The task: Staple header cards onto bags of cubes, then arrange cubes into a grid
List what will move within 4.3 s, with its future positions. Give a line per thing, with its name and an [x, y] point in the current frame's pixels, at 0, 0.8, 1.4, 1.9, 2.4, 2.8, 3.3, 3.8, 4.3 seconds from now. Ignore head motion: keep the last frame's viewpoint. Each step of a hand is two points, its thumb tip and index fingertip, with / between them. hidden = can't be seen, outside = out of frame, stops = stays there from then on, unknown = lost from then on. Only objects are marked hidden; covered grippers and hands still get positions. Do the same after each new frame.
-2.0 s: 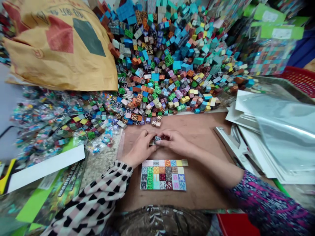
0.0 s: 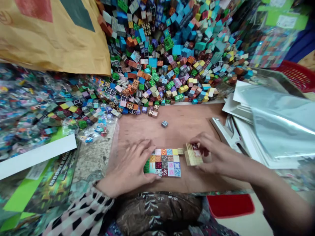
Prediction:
tan striped cube cluster: [194, 154] [187, 166] [185, 165] [184, 165] hidden hidden hidden [184, 166] [184, 166]
left hand: [155, 175]/[155, 147] [155, 179]/[159, 149] [155, 178]/[159, 150] [158, 179]/[158, 147] [156, 177]/[156, 149] [155, 178]/[154, 149] [153, 177]/[155, 153] [136, 176]/[135, 157] [136, 176]/[134, 156]
right hand: [196, 161]/[186, 146] [189, 179]/[181, 151] [182, 177]/[175, 150] [179, 177]/[175, 146] [170, 180]/[164, 151] [167, 176]/[162, 150] [181, 167]/[177, 143] [201, 181]/[191, 175] [198, 178]/[189, 174]

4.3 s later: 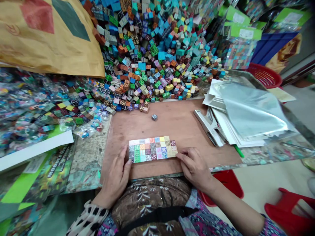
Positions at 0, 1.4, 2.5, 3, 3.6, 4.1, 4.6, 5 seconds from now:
blue-grey patterned cube: [155, 117] [155, 117] [155, 117] [155, 117] [155, 117] [150, 117] [151, 121] [155, 124]
pink and brown cube cluster: [144, 108] [144, 108] [144, 108] [144, 108] [144, 108] [145, 110] [148, 117] [148, 119]
left hand: [130, 162]/[127, 145] [127, 163]/[127, 148] [125, 164]/[126, 150] [124, 164]/[126, 150] [133, 125]/[136, 117] [143, 113]/[147, 106] [145, 122]/[151, 114] [149, 125]/[148, 118]
right hand: [183, 159]/[176, 156] [166, 159]/[160, 158] [148, 163]/[145, 164] [140, 165]/[138, 164] [153, 124]/[154, 119] [150, 120]/[150, 117] [150, 125]/[148, 113] [149, 115]/[148, 114]

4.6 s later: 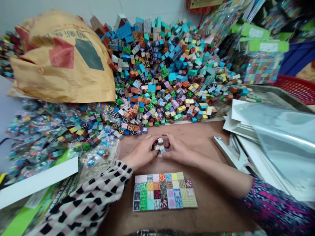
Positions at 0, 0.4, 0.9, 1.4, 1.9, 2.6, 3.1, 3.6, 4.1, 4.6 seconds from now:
blue-grey patterned cube: [162, 149] [166, 153] [165, 153] [166, 153] [160, 157] [154, 157] stops
pink and brown cube cluster: [159, 144] [159, 146] [159, 149] [160, 149] [156, 153] [150, 154] stops
green patterned cubes: hidden hidden hidden hidden hidden hidden hidden hidden [173, 129] [166, 151]
lilac cubes: hidden hidden hidden hidden hidden hidden hidden [173, 107] [182, 138] [182, 157]
maroon patterned cubes: hidden hidden hidden hidden hidden hidden hidden hidden [186, 138] [188, 157]
left hand: [155, 150]/[163, 140] [159, 154]/[159, 145] [154, 162]/[157, 141] [161, 161]/[163, 144] [155, 163]/[158, 144] [151, 142]/[151, 130] [158, 119]/[151, 111] [170, 113]/[169, 107] [172, 132]/[175, 129] [168, 154]/[174, 152]
right hand: [160, 154]/[158, 139] [159, 143]/[158, 140] [164, 161]/[160, 148] [165, 159]/[156, 144] [162, 160]/[152, 146] [173, 118]/[170, 112] [177, 111]/[170, 100] [175, 111]/[170, 103] [183, 143]/[177, 131] [184, 164]/[180, 154]

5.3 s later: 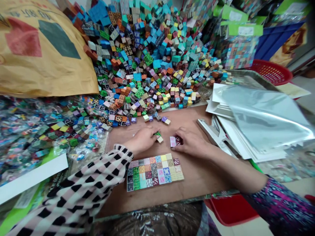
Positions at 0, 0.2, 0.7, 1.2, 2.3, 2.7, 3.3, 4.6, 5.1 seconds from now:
green patterned cubes: [157, 134] [158, 133] [159, 134] [155, 131] [172, 142] stops
lilac cubes: [173, 142] [171, 142] [168, 141] [168, 141] [168, 141] [168, 141] [182, 154] [181, 161] [176, 156]
maroon patterned cubes: [178, 141] [177, 141] [176, 141] [184, 147] [186, 171] stops
single beige cube: [160, 140] [161, 138] [160, 137] [161, 136] [161, 137] [161, 137] [161, 137] [173, 144] [170, 149]
left hand: [158, 135]/[163, 136] [157, 134]/[161, 133] [158, 141]/[161, 136] [158, 142]/[161, 137] [170, 182]/[169, 157] [170, 181]/[169, 157] [170, 181]/[168, 156] [182, 186]/[184, 167] [182, 186]/[184, 167]
right hand: [174, 147]/[175, 140] [173, 147]/[172, 140] [172, 147]/[166, 136] [184, 153]/[178, 146] [187, 164]/[178, 150] [169, 144]/[164, 137] [182, 154]/[178, 150] [175, 148]/[177, 150] [176, 150]/[174, 153]

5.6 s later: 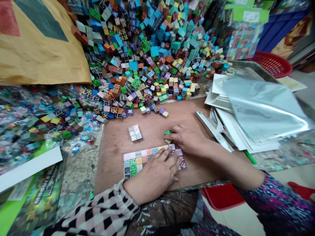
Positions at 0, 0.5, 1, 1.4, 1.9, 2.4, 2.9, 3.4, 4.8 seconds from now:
green patterned cubes: [168, 133] [180, 138] [182, 143] [184, 143] [185, 137] stops
left hand: [178, 178]/[181, 159] [178, 178]/[181, 160] [179, 177]/[182, 158] [179, 174]/[182, 155] [147, 178]/[149, 149] [137, 171]/[132, 149] [113, 163]/[119, 150] [102, 161]/[112, 151] [102, 163]/[114, 152]
right hand: [175, 141]/[164, 139] [185, 147]/[174, 143] [190, 148]/[176, 137] [186, 146]/[177, 140] [179, 172]/[173, 145] [169, 177]/[166, 150] [169, 175]/[166, 154] [196, 174]/[191, 171] [177, 176]/[170, 172]

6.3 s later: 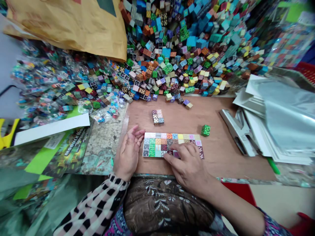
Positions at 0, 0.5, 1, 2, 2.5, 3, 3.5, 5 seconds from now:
pink and brown cube cluster: [157, 117] [157, 117] [157, 117] [157, 117] [157, 117] [157, 119] [159, 121] [160, 122]
green patterned cubes: [206, 130] [206, 130] [206, 130] [206, 130] [204, 128] [191, 127] [175, 119] [165, 122]
left hand: [129, 132]/[138, 127] [130, 133]/[138, 127] [130, 133]/[138, 128] [152, 144]/[154, 133] [148, 135]/[152, 125] [158, 123]/[163, 118] [160, 126]/[160, 119] [162, 125]/[166, 117]
right hand: [172, 161]/[165, 157] [165, 159]/[159, 156] [158, 161]/[152, 157] [178, 155]/[176, 138] [204, 138]/[194, 126] [195, 127]/[192, 128] [174, 122]/[172, 119] [169, 127]/[168, 117]

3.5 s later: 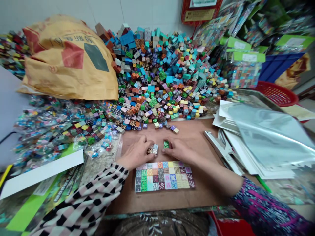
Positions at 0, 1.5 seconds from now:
green patterned cubes: [166, 145] [158, 149]
right hand: [165, 150]/[163, 146] [162, 155]/[161, 144]

